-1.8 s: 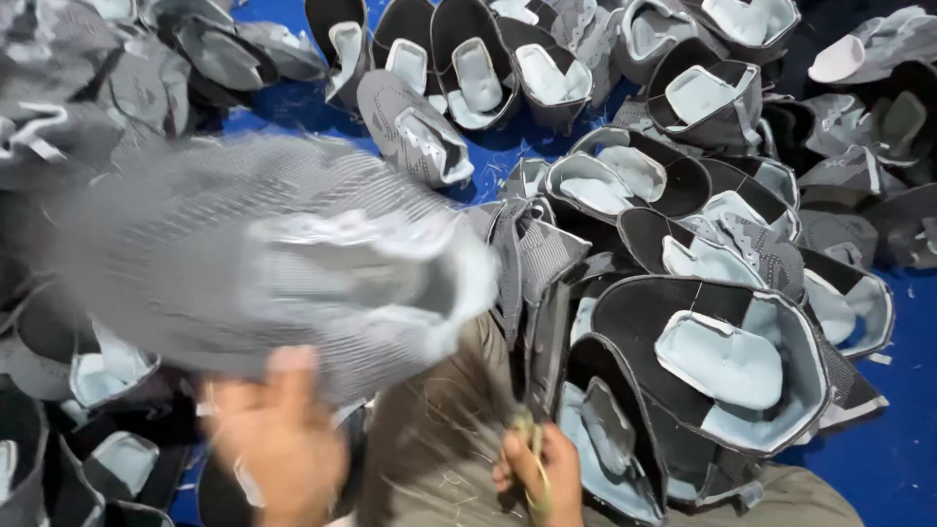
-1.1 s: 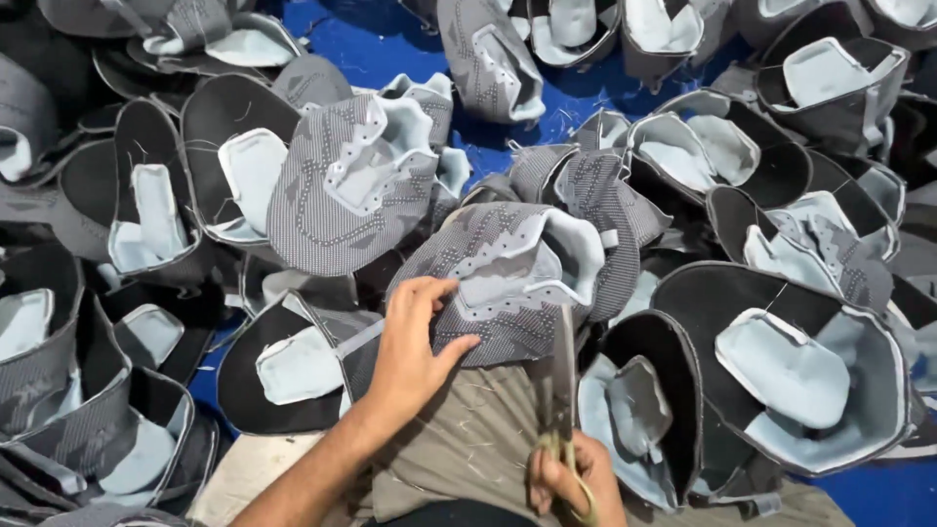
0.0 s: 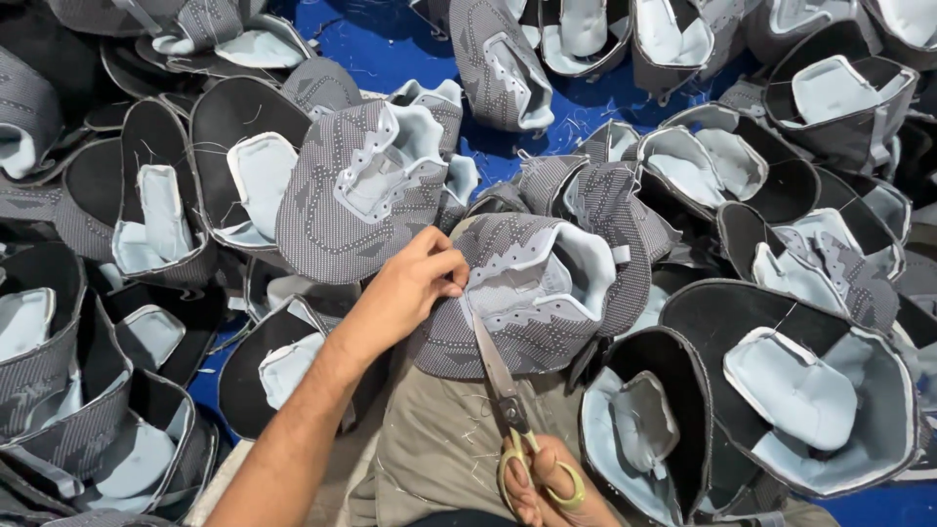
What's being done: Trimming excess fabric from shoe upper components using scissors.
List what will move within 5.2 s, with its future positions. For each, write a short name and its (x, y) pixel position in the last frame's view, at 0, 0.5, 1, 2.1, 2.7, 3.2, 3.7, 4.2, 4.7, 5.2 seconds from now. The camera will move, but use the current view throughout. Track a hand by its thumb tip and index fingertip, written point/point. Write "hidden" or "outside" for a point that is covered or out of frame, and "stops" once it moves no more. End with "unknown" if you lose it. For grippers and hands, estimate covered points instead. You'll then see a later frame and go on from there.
scissors with yellowish handles: (512, 413) (499, 390) (572, 397) (543, 438) (533, 415) (529, 420) (542, 435) (560, 410) (567, 381) (566, 394)
left hand: (450, 286)/(457, 282) (417, 269)/(417, 271) (428, 314)/(423, 286) (508, 331)/(508, 311) (480, 285)/(479, 288) (405, 248)/(408, 247) (546, 311)/(537, 270) (541, 277)/(528, 273) (540, 279)/(526, 273) (529, 278)/(520, 276)
right hand: (556, 453)/(525, 482) (514, 428)/(506, 455) (558, 461)/(538, 448) (578, 484)/(545, 504) (564, 457)/(535, 479) (558, 462)/(537, 491) (559, 480)/(549, 510) (561, 458)/(555, 489) (604, 424)/(561, 452) (596, 438)/(559, 462)

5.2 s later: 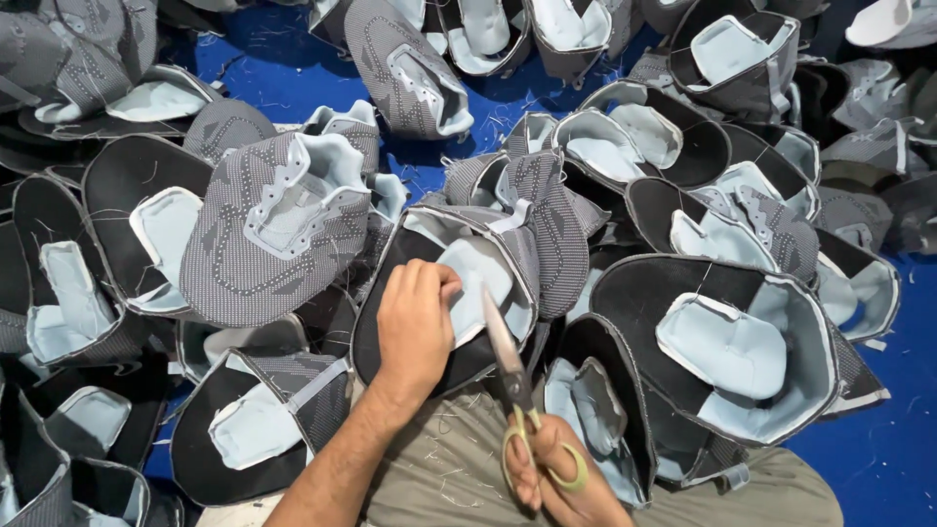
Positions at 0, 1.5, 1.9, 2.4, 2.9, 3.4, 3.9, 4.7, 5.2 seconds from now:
scissors with yellowish handles: (518, 389) (475, 415) (479, 413) (478, 371) (466, 366) (513, 427) (494, 439) (523, 462) (508, 461)
grey knit shoe upper: (454, 297) (452, 296) (449, 293) (450, 290) (446, 294) (466, 289) (445, 296) (444, 280) (445, 280)
left hand: (459, 283)/(449, 284) (436, 280)/(401, 223) (430, 262)/(416, 261) (411, 258)/(403, 259) (398, 261)/(390, 261) (459, 262)/(462, 234) (375, 375)/(392, 346) (427, 376)/(416, 369) (425, 376)/(414, 366)
right hand: (550, 427)/(523, 457) (492, 452)/(490, 478) (495, 458)/(497, 483) (525, 411)/(484, 441) (464, 405)/(468, 424) (511, 478)/(515, 493) (482, 477)/(490, 485) (570, 503)/(533, 525) (551, 500)/outside

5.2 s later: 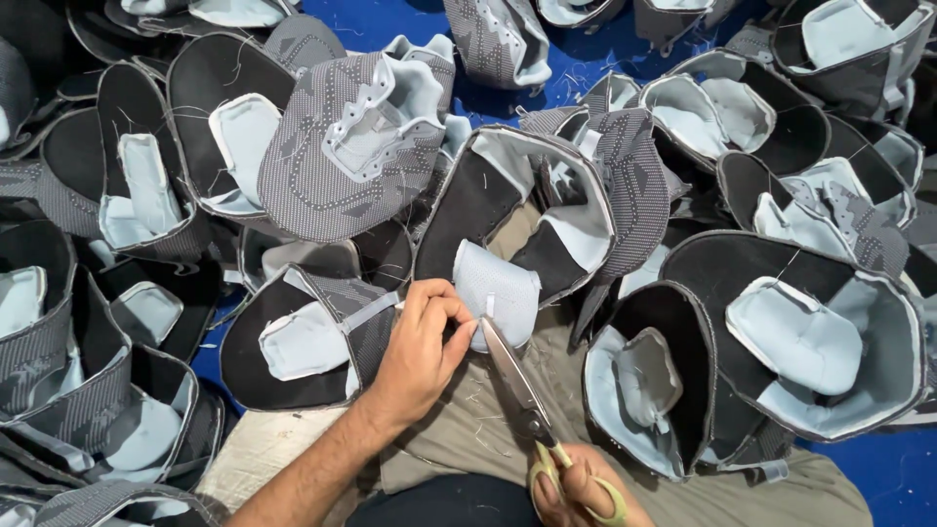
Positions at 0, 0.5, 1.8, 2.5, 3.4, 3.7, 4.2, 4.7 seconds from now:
scissors with yellowish handles: (539, 426) (542, 424) (542, 415) (548, 423) (533, 409) (560, 416) (530, 377) (536, 390)
grey knit shoe upper: (507, 234) (511, 234) (505, 238) (510, 233) (505, 237) (508, 233) (502, 245) (500, 253)
left hand: (471, 327)/(462, 315) (492, 310)/(486, 287) (473, 311)/(459, 307) (468, 322)/(458, 312) (404, 276)/(399, 270) (463, 292)/(452, 249) (483, 200)/(474, 189) (445, 254)/(429, 225)
right hand: (580, 470)/(549, 496) (566, 472)/(555, 497) (576, 458)/(554, 482) (554, 439)/(551, 458) (538, 454)/(542, 482) (574, 483)/(551, 482) (519, 414)/(521, 436) (523, 436)/(520, 438)

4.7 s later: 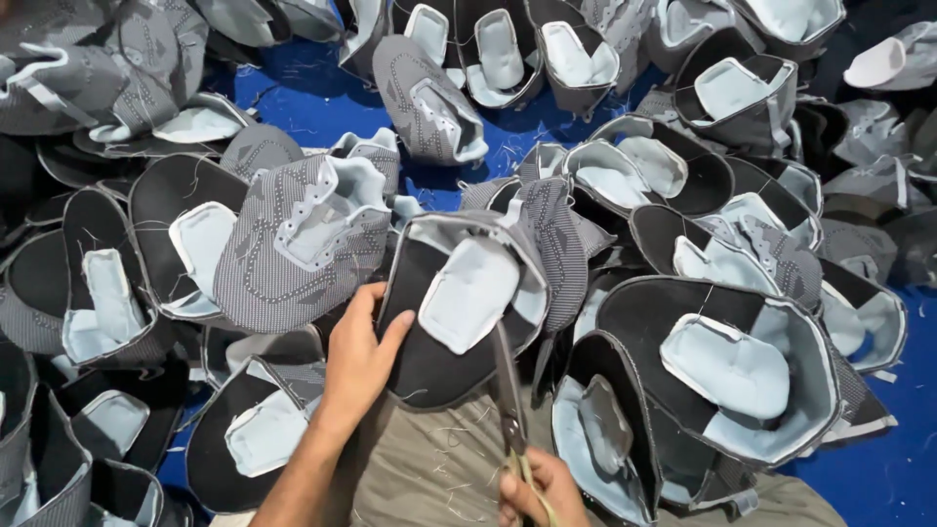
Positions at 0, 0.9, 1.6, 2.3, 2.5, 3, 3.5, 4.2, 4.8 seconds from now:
scissors with yellowish handles: (514, 432) (571, 396) (557, 431) (534, 431) (516, 441) (501, 410) (562, 453) (558, 421) (549, 428)
grey knit shoe upper: (460, 305) (435, 328) (460, 305) (466, 313) (466, 309) (463, 324) (465, 306) (482, 298) (472, 305)
left hand: (406, 313)/(389, 288) (372, 337)/(369, 304) (423, 379)/(431, 365) (345, 314)/(328, 293) (413, 324)/(377, 280) (415, 340)/(389, 306) (454, 401)/(473, 379) (422, 359)/(446, 340) (433, 285)/(398, 248)
right hand: (505, 480)/(504, 483) (537, 435)/(563, 440) (539, 471)/(538, 473) (528, 480)/(528, 503) (555, 496)/(522, 515) (545, 459)/(500, 470) (565, 515)/(544, 513) (547, 462)/(541, 488) (521, 471)/(530, 461)

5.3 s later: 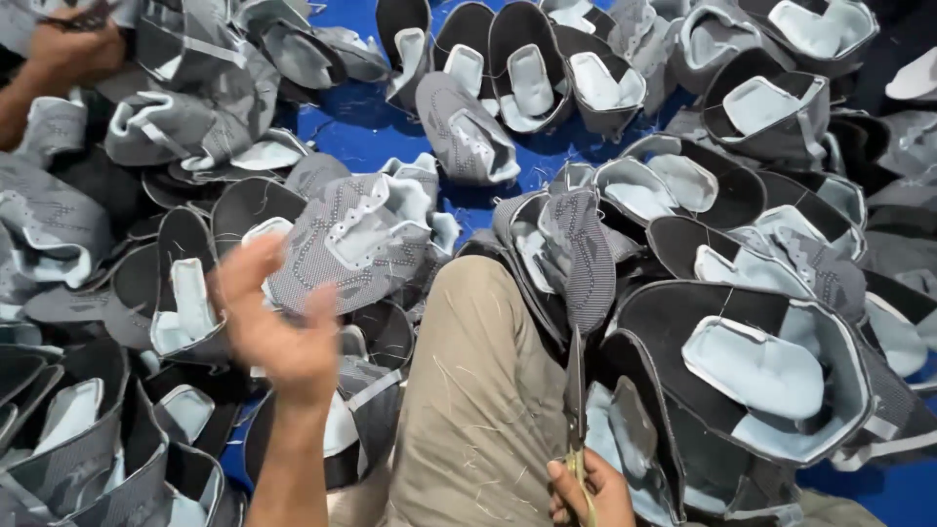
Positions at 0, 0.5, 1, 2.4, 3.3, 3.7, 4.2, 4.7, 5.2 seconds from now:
scissors with yellowish handles: (575, 430) (564, 431) (535, 455) (510, 398) (466, 321) (529, 385) (525, 363) (529, 340) (544, 373)
grey knit shoe upper: (351, 242) (372, 159) (502, 299) (494, 301) (494, 301) (491, 304) (491, 302) (496, 306) (501, 308)
left hand: (336, 280)/(270, 240) (294, 205)/(301, 222) (448, 290)/(422, 258) (412, 298)/(410, 298) (401, 256)/(400, 263) (485, 281)/(486, 258) (487, 277)/(490, 266) (505, 264)/(502, 260) (499, 280)/(497, 274)
right hand: (553, 466)/(555, 473) (546, 475)/(546, 482) (517, 496)/(528, 495) (547, 426)/(523, 463) (500, 320)/(477, 352) (556, 410)/(523, 445) (552, 383)/(528, 420) (560, 358)/(532, 396) (561, 397)/(541, 433)

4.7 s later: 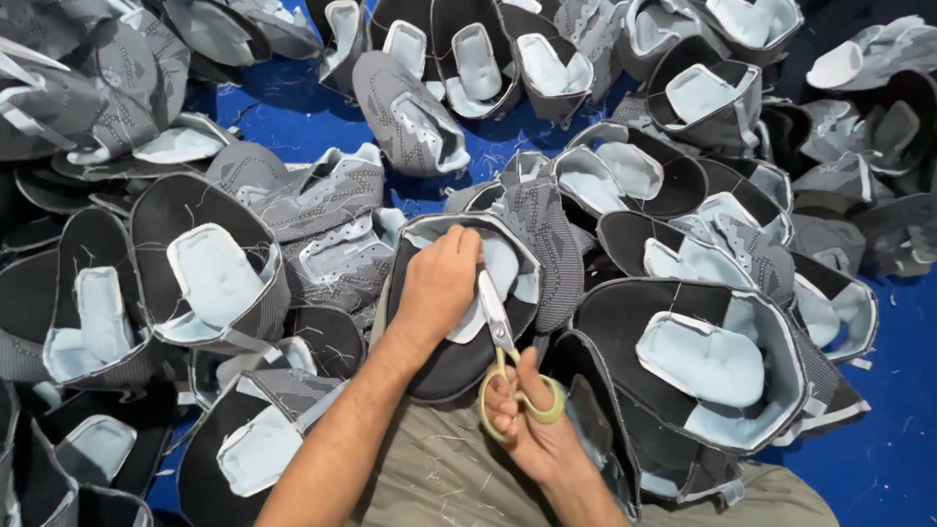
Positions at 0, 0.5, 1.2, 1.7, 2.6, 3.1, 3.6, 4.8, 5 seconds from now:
scissors with yellowish handles: (501, 335) (517, 368) (504, 366) (513, 392) (533, 449) (515, 443) (519, 448) (541, 436) (518, 420)
left hand: (476, 256)/(473, 253) (468, 273)/(466, 266) (475, 269)/(463, 264) (431, 257)/(412, 237) (479, 364)/(476, 337) (460, 341)/(457, 341) (461, 341)/(455, 335) stops
right hand: (533, 353)/(506, 393) (534, 392)/(515, 429) (534, 387)/(507, 427) (538, 419)/(515, 453) (578, 498)/(520, 499) (543, 491)/(527, 509) (569, 495)/(519, 509) (596, 475)/(549, 504) (564, 444)/(527, 479)

